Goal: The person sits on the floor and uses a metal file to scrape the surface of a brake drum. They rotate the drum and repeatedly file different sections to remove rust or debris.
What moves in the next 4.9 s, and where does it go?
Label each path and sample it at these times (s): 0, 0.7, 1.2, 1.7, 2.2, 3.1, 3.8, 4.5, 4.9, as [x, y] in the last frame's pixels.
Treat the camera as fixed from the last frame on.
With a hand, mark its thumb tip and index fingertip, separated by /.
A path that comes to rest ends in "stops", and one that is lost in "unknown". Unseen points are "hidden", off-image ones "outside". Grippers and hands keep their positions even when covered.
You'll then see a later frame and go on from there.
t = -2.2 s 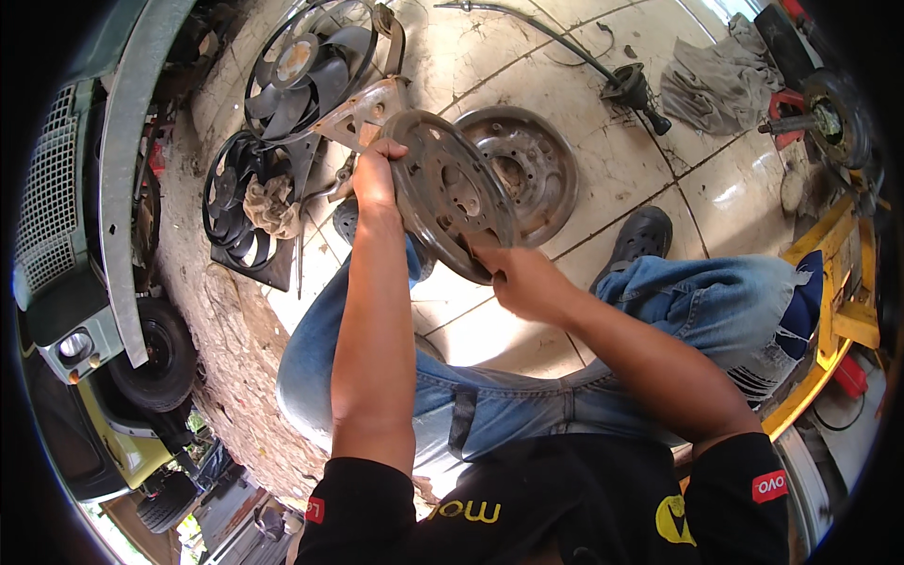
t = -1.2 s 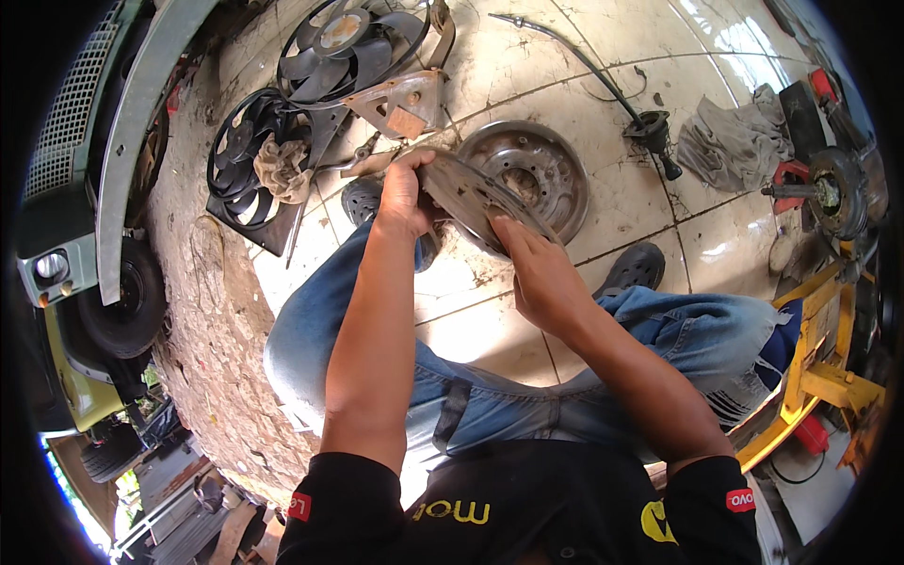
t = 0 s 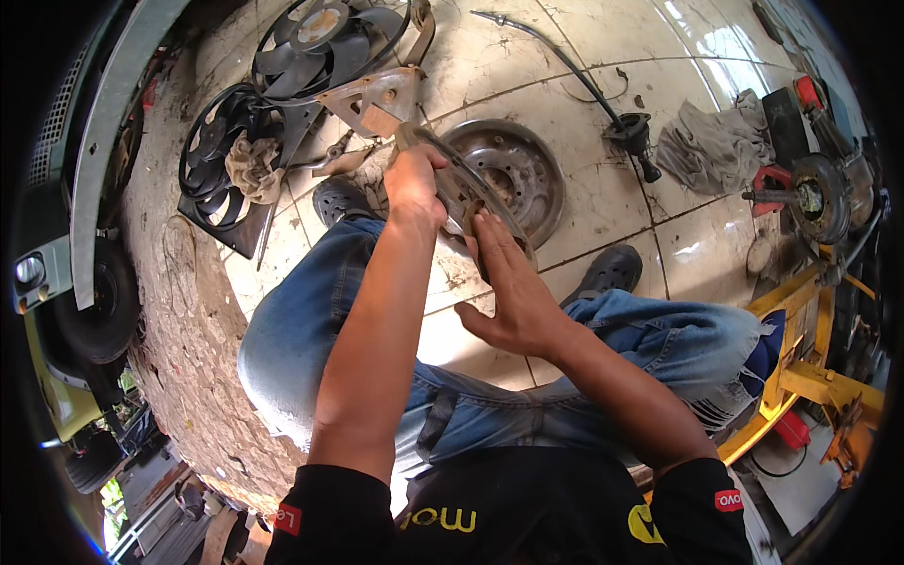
brown sandpaper piece: [480, 247] [501, 233] [514, 224] [508, 220] [481, 225] [479, 219] [480, 221] [495, 217] [478, 220]
left hand: [439, 157]/[434, 149] [435, 155]/[433, 152] [437, 151]/[435, 147] [437, 152]/[436, 149] [432, 153]/[432, 152] [445, 151]/[439, 144] [447, 151]/[439, 140] [450, 139]/[445, 137] [446, 141]/[442, 140]
right hand: [469, 303]/[484, 220] [454, 291]/[489, 209] [468, 274]/[489, 218] [489, 256]/[480, 217] [460, 273]/[471, 213] [477, 244]/[487, 198] [475, 253]/[485, 201] [499, 230]/[498, 204] [498, 233]/[494, 202]

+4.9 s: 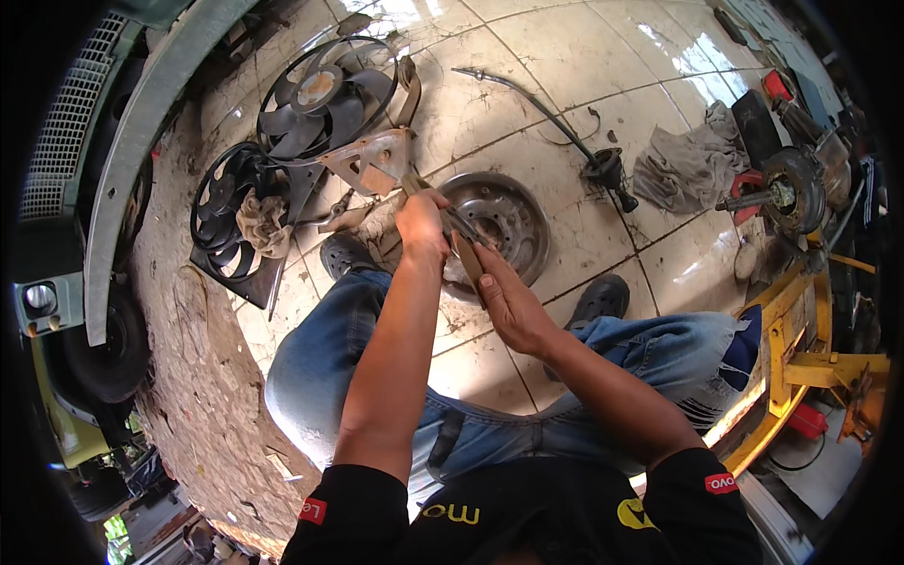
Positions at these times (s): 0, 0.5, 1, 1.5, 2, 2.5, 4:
right hand: [486, 275]/[483, 249] [475, 309]/[481, 257] [459, 326]/[467, 254] [458, 318]/[471, 262] [457, 300]/[474, 241] [454, 309]/[478, 245] [459, 317]/[478, 255]

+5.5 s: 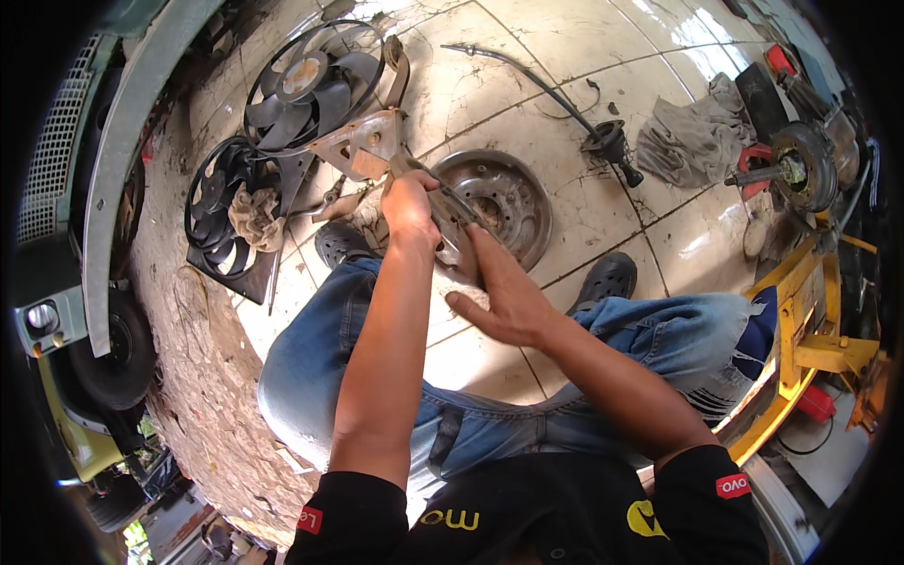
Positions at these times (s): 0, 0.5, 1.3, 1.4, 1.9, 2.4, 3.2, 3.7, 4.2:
round rusty metal brake plate: [448, 222] [470, 211] [497, 220] [498, 219] [495, 220] [500, 217] [501, 215] [497, 224] [499, 214]
brown sandpaper piece: [470, 254] [479, 236] [504, 236] [516, 231] [510, 230] [496, 236] [507, 227] [499, 236] [497, 242]
left hand: [428, 177]/[427, 174] [452, 164]/[445, 160] [457, 158]/[434, 143] stops
right hand: [450, 300]/[478, 226] [482, 256]/[496, 206] [512, 235]/[505, 208] [515, 228]/[508, 206] [514, 234]/[510, 211] [486, 269]/[496, 205] [486, 279]/[504, 197] [484, 291]/[501, 207] [480, 291]/[501, 214]

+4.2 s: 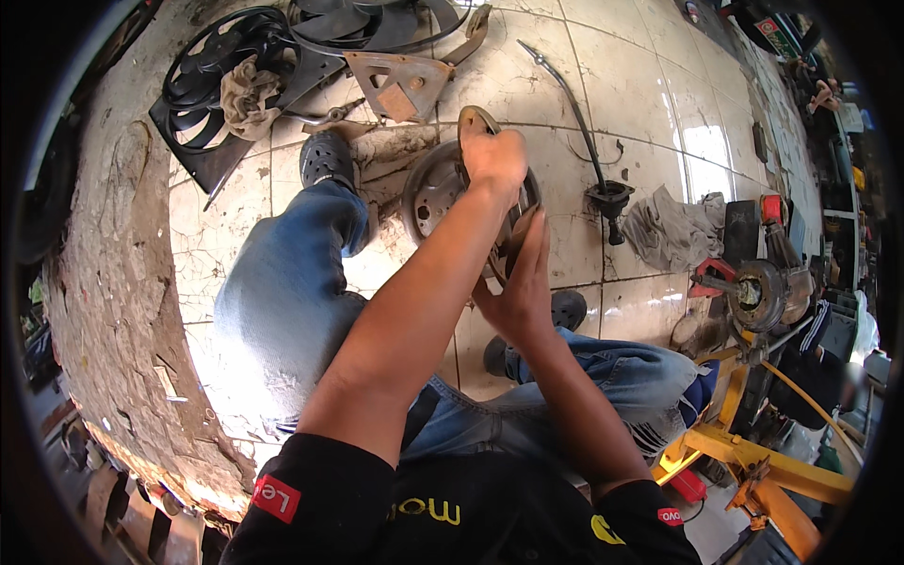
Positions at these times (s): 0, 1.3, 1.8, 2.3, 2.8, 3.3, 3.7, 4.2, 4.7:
round rusty metal brake plate: [511, 212] [507, 225] [501, 219] [498, 208] [480, 198] [459, 198] [461, 190] [457, 204] [469, 200]
brown sandpaper piece: [520, 237] [527, 239] [519, 239] [511, 245] [528, 209] [500, 230] [497, 222] [488, 233] [425, 250]
left hand: [504, 143]/[481, 115] [502, 148]/[484, 122] [511, 142]/[499, 123] [512, 147]/[498, 131] [491, 138]/[485, 135] [463, 141]/[462, 137] [468, 142]/[466, 140] [464, 144]/[462, 142] [462, 158]/[460, 147]
right hand: [477, 275]/[541, 215] [474, 283]/[539, 215] [484, 278]/[546, 212] [486, 292]/[540, 224] [524, 232]/[529, 205] [455, 273]/[494, 217] [478, 243]/[493, 202] [476, 256]/[490, 213] [445, 264]/[463, 222]

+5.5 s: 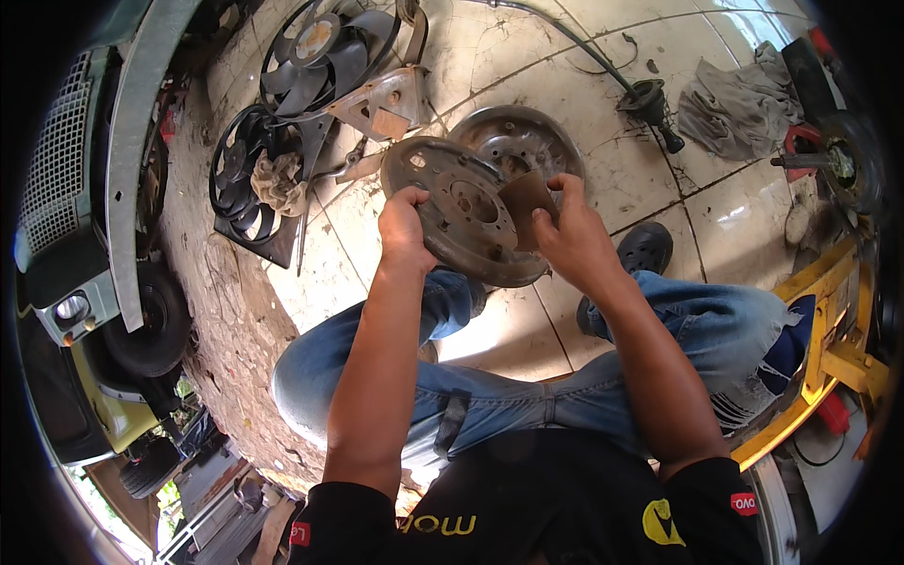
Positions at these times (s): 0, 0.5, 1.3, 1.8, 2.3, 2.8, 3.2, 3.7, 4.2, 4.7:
round rusty metal brake plate: [468, 209] [463, 221] [440, 191] [453, 176] [460, 167] [446, 158] [443, 146] [451, 140] [470, 174] [471, 186]
brown sandpaper piece: [527, 208] [524, 256] [503, 225] [507, 213] [512, 201] [508, 201] [503, 194] [505, 186] [508, 179] [510, 172]
left hand: [424, 192]/[441, 184] [412, 232]/[430, 214] [410, 202]/[399, 181] [425, 165]/[401, 147] [436, 144]/[409, 128] [440, 147]/[408, 127] [440, 138]/[411, 121] [449, 126]/[410, 120] [430, 144]/[406, 103] [472, 251]/[480, 204]
right hand: [539, 214]/[554, 184] [526, 287]/[523, 239] [515, 279]/[498, 223] [511, 268]/[502, 202] [513, 245]/[511, 180] [512, 257]/[508, 179] [503, 256]/[505, 171] [498, 244]/[508, 160] [526, 204]/[506, 163] [524, 201]/[488, 179]

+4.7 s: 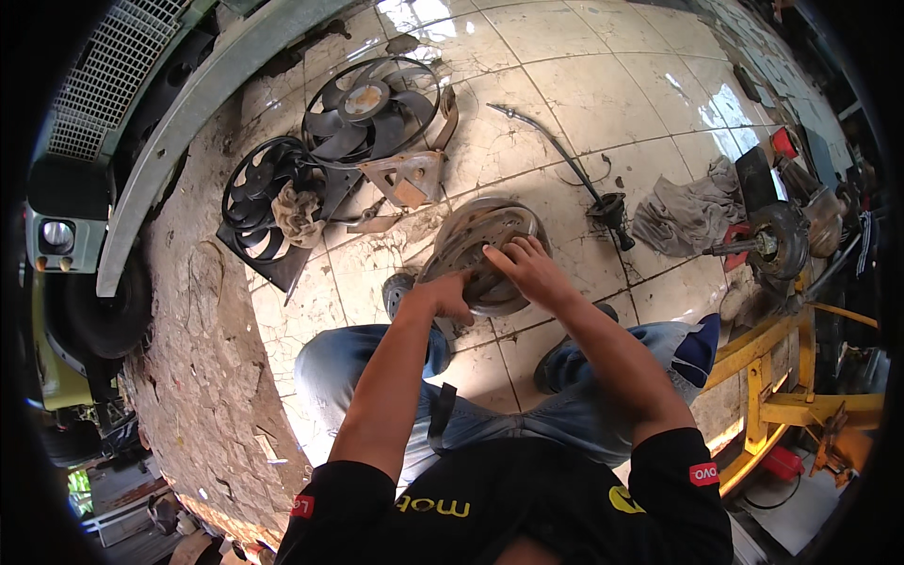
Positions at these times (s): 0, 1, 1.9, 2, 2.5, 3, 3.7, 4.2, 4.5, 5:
round rusty metal brake plate: [473, 254] [505, 256] [498, 260] [499, 261] [504, 258] [499, 272] stops
brown sandpaper piece: [506, 247] [532, 227] [521, 239] [527, 242] [542, 234] [539, 239] [535, 246] [529, 251] stops
left hand: [463, 305]/[473, 272] [496, 274]/[510, 247] [505, 268]/[513, 246] [507, 270]/[515, 250] [510, 275]/[513, 257] [513, 287]/[514, 269] [505, 285]/[508, 273] [508, 277]/[509, 259] [506, 285]/[512, 268] [503, 275]/[507, 264]
right hand: [511, 270]/[490, 249] [547, 258]/[535, 221] [544, 270]/[527, 226] [545, 269]/[529, 228] [553, 267]/[540, 231] [556, 287]/[542, 248] [548, 285]/[531, 240] [543, 281]/[526, 234] [550, 279]/[540, 240] [540, 278]/[527, 235]

